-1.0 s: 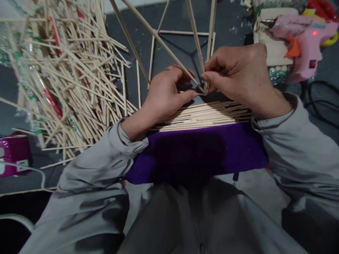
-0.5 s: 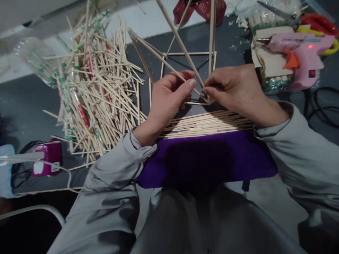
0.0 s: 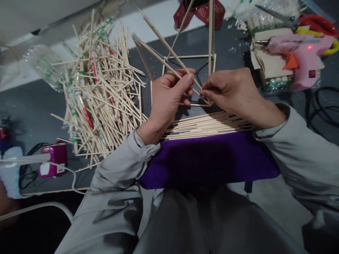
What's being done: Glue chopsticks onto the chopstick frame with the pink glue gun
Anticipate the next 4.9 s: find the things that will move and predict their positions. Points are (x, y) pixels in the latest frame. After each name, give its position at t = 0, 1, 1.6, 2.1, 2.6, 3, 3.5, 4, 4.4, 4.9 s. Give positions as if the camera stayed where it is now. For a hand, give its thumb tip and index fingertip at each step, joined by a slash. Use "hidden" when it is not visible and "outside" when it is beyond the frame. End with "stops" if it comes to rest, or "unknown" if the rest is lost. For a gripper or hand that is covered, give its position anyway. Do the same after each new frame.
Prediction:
wooden chopstick: (172, 52) (169, 59) (171, 61) (172, 61) (171, 61) (172, 62) (173, 62) (173, 62) (171, 62) (169, 59)
left hand: (197, 69)/(194, 75) (197, 78)/(193, 79) (199, 77)/(192, 79) (198, 78)/(193, 79) (197, 76)/(190, 79) (197, 76)/(194, 80) (195, 78)/(194, 80) stops
right hand: (203, 93)/(205, 98) (216, 98)/(214, 103) (214, 100)/(214, 103) (214, 100)/(214, 103) (214, 100)/(214, 104) (215, 99)/(212, 102) (215, 99)/(213, 102) (216, 98)/(213, 102) (215, 99)/(214, 103) (217, 105)/(217, 105)

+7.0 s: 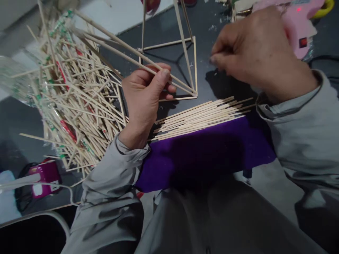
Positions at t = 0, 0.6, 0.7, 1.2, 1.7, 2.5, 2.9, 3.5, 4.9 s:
right hand: (218, 58)/(210, 55) (200, 88)/(200, 91) (200, 88)/(200, 91) (199, 89)/(199, 91) (199, 89)/(199, 92) (198, 89)/(200, 92) (198, 89)/(199, 91) (195, 89)/(198, 90) (199, 89)/(198, 92)

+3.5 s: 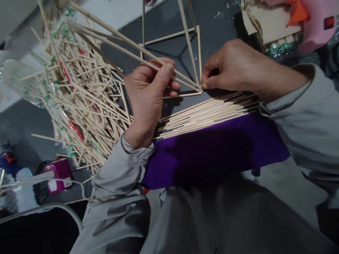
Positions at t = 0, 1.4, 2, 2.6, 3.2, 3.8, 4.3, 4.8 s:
wooden chopstick: (137, 46) (142, 50) (139, 48) (139, 47) (139, 48) (145, 53) (154, 59) (155, 65)
left hand: (175, 62)/(170, 67) (171, 62)/(171, 67) (172, 62)/(172, 67) (173, 63)/(171, 67) (170, 63)/(173, 66) (170, 60)/(168, 65) (173, 65)/(166, 61) (167, 95)/(163, 88)
right hand: (199, 84)/(203, 85) (205, 84)/(203, 87) (205, 84)/(206, 87) (205, 84)/(204, 86) (205, 84)/(205, 87) (204, 77)/(201, 81) (206, 79)/(203, 85) (204, 80)/(203, 86)

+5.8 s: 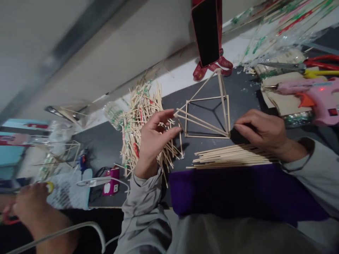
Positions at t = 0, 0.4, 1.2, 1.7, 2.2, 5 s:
wooden chopstick: (203, 121) (203, 121) (201, 114) (203, 117) (208, 113) (208, 113)
chopstick frame: (207, 110) (207, 110) (210, 105) (217, 109) (221, 106) (221, 106)
pink glue gun: (317, 93) (317, 93) (317, 93) (317, 93) (317, 93) (312, 85)
left hand: (182, 128)/(174, 112) (188, 131)/(185, 126) (187, 115)/(184, 116) (188, 114)/(188, 114) (185, 106)/(178, 94) (207, 113)/(201, 96)
right hand: (238, 125)/(237, 127) (241, 122)/(237, 127) (233, 128)/(226, 129) (232, 135)/(226, 138) (238, 140)/(233, 145) (312, 109)/(325, 110)

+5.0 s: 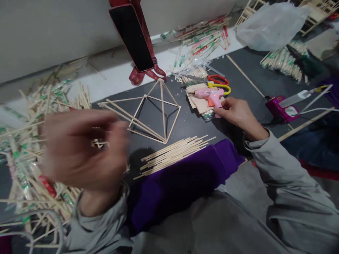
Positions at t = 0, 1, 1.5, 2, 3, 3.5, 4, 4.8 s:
chopstick frame: (151, 113) (151, 113) (151, 113) (151, 113) (151, 113) (151, 113) (138, 120) (138, 120)
pink glue gun: (212, 96) (225, 73) (219, 79) (247, 54) (200, 89) (171, 109) (152, 107) (153, 107)
left hand: (127, 123)/(109, 108) (206, 111)/(206, 105) (208, 83)/(209, 84) (209, 103)/(210, 112) (156, 140)/(157, 141) (105, 117)/(94, 108) (106, 110)/(102, 107) (106, 111)/(102, 108)
right hand: (215, 111)/(220, 111) (229, 97)/(230, 98) (225, 106)/(226, 104) (246, 85)/(248, 88) unknown

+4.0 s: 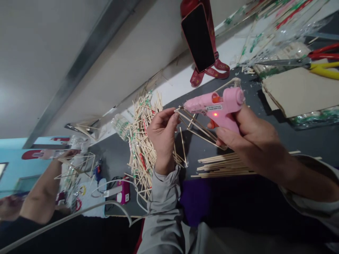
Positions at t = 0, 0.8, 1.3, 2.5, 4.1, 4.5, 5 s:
wooden chopstick: (202, 127) (202, 127) (202, 127) (202, 127) (202, 127) (193, 119) (193, 120)
chopstick frame: (204, 122) (204, 122) (204, 122) (215, 116) (213, 117) (212, 106) (211, 106)
pink glue gun: (218, 108) (218, 107) (218, 108) (305, 51) (325, 83) stops
right hand: (217, 127)/(213, 118) (216, 127)/(213, 119) (216, 127)/(214, 121) (301, 78)/(269, 91) (239, 134)/(235, 139) (196, 120)/(195, 124) (195, 120)/(193, 124)

